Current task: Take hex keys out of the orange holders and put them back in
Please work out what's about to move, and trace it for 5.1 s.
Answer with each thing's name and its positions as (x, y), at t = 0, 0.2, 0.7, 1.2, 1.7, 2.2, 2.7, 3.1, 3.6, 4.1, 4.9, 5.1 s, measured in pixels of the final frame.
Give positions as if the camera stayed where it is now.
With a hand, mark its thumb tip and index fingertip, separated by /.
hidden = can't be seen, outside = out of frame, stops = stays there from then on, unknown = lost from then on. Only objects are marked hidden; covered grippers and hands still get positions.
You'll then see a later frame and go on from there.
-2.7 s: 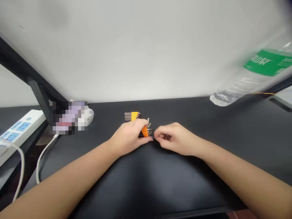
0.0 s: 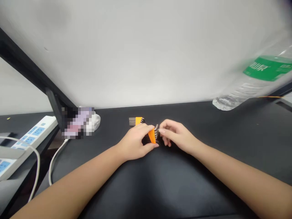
largest silver hex key: (156, 128) (155, 128) (156, 132) (160, 127) (161, 127) stops
second-largest silver hex key: hidden hidden hidden hidden hidden hidden (156, 135) (158, 136) (162, 131) stops
left hand: (159, 146)/(156, 133) (160, 149)/(155, 138) (159, 150)/(157, 137) (156, 145)/(153, 135) (154, 141)/(151, 130) (157, 151)/(154, 141) (156, 147)/(154, 137) (157, 149)/(154, 139) (152, 141)/(150, 132) (154, 142)/(151, 132) (152, 141)/(149, 134) (152, 141)/(149, 134)
right hand: (159, 131)/(161, 134) (160, 136)/(156, 129) (161, 135)/(156, 134) (165, 129)/(169, 132) (170, 128)/(172, 131) (159, 140)/(162, 141) (159, 137)/(162, 141) (162, 141)/(163, 141) (171, 134)/(172, 137) (169, 130)/(165, 129) (170, 133)/(170, 138) (169, 132)/(177, 137)

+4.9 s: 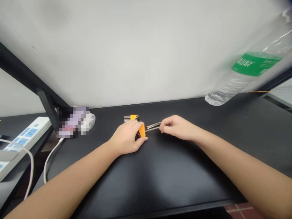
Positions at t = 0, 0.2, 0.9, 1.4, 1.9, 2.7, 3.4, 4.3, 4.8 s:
medium silver hex key: hidden hidden (150, 134) (153, 131) (153, 130) stops
right hand: (163, 129)/(163, 134) (163, 128)/(170, 133) (153, 134)/(150, 133) (162, 131)/(159, 132) (154, 135)/(151, 136) (164, 130)/(170, 131) (154, 137)/(150, 137) (164, 134)/(170, 137) (162, 130)/(156, 127)

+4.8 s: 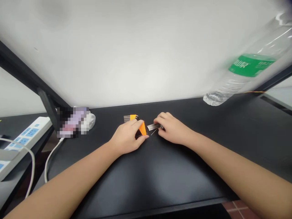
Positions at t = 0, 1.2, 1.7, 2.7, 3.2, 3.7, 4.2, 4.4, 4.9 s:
largest silver hex key: (153, 125) (153, 125) (153, 125) (155, 123) (155, 118) (152, 124) (151, 125) (147, 123) (143, 119)
left hand: (147, 136)/(144, 126) (145, 135)/(143, 125) (146, 136)/(144, 126) (147, 135)/(145, 125) (146, 136)/(145, 125) (149, 139)/(149, 127) (151, 141)/(150, 130) (148, 137)/(148, 125) (145, 132)/(144, 120)
right hand: (161, 129)/(155, 126) (159, 134)/(156, 126) (161, 128)/(155, 125) (165, 122)/(163, 126) (165, 120)/(163, 121) (160, 125)/(153, 128) (156, 127)/(153, 130) (160, 123)/(157, 124) (165, 125)/(163, 126)

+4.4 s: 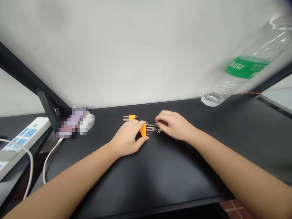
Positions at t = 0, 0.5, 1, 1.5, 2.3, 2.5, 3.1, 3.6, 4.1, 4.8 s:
second-largest silver hex key: (153, 125) (155, 124) (149, 122) (150, 123) (147, 124) hidden hidden hidden hidden hidden
medium-large silver hex key: (153, 128) (153, 128) (153, 128) (153, 128) (153, 128) (154, 128) (154, 125) (151, 125) (149, 127) (146, 124)
left hand: (148, 137)/(147, 125) (144, 132)/(143, 121) (145, 133)/(144, 121) (146, 134)/(145, 122) (148, 136)/(147, 125) (147, 135)/(147, 123) (146, 134)/(146, 124) (146, 134)/(145, 124) (148, 136)/(147, 126) (146, 135)/(146, 124)
right hand: (159, 124)/(156, 125) (164, 126)/(162, 127) (160, 121)/(156, 124) (162, 124)/(156, 127) (157, 127)/(154, 128) (161, 127)/(160, 129) (161, 126)/(160, 128) (160, 125)/(158, 128) (157, 128)/(151, 130) (165, 128)/(165, 130)

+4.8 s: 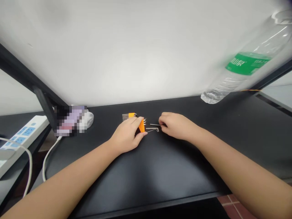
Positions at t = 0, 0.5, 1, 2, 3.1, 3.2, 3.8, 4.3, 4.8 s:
medium silver hex key: (155, 125) (150, 124) (148, 126) (145, 124) hidden hidden hidden hidden hidden
medium-small silver hex key: (152, 128) (152, 128) (152, 128) (151, 128) (148, 127) (148, 127) (145, 125) (142, 124) hidden
left hand: (145, 133)/(145, 122) (145, 132)/(144, 120) (146, 134)/(145, 125) (145, 132)/(144, 119) (146, 133)/(145, 122) (146, 133)/(145, 122) (143, 129)/(142, 117) stops
right hand: (164, 126)/(164, 128) (159, 125)/(159, 127) (153, 127)/(150, 130) (161, 129)/(161, 131) (150, 130)/(148, 129) (152, 128)/(150, 129) (152, 129)/(145, 129) (165, 130)/(164, 132) (159, 129)/(159, 130)

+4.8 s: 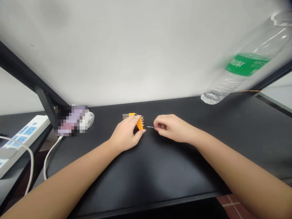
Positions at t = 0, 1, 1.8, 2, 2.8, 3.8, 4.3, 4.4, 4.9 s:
small silver hex key: (151, 127) (148, 125) (148, 125) (147, 126) (144, 126) hidden hidden hidden hidden
thinnest silver hex key: hidden hidden hidden hidden (152, 128) (147, 127) (147, 127) (148, 128) (147, 131)
right hand: (159, 129)/(159, 130) (156, 124)/(155, 129) (151, 127)/(147, 127) (153, 125)/(151, 127) (154, 127)/(153, 128) (155, 129)/(155, 132) (157, 129)/(153, 132) (157, 129)/(153, 132) (152, 134)/(146, 133)

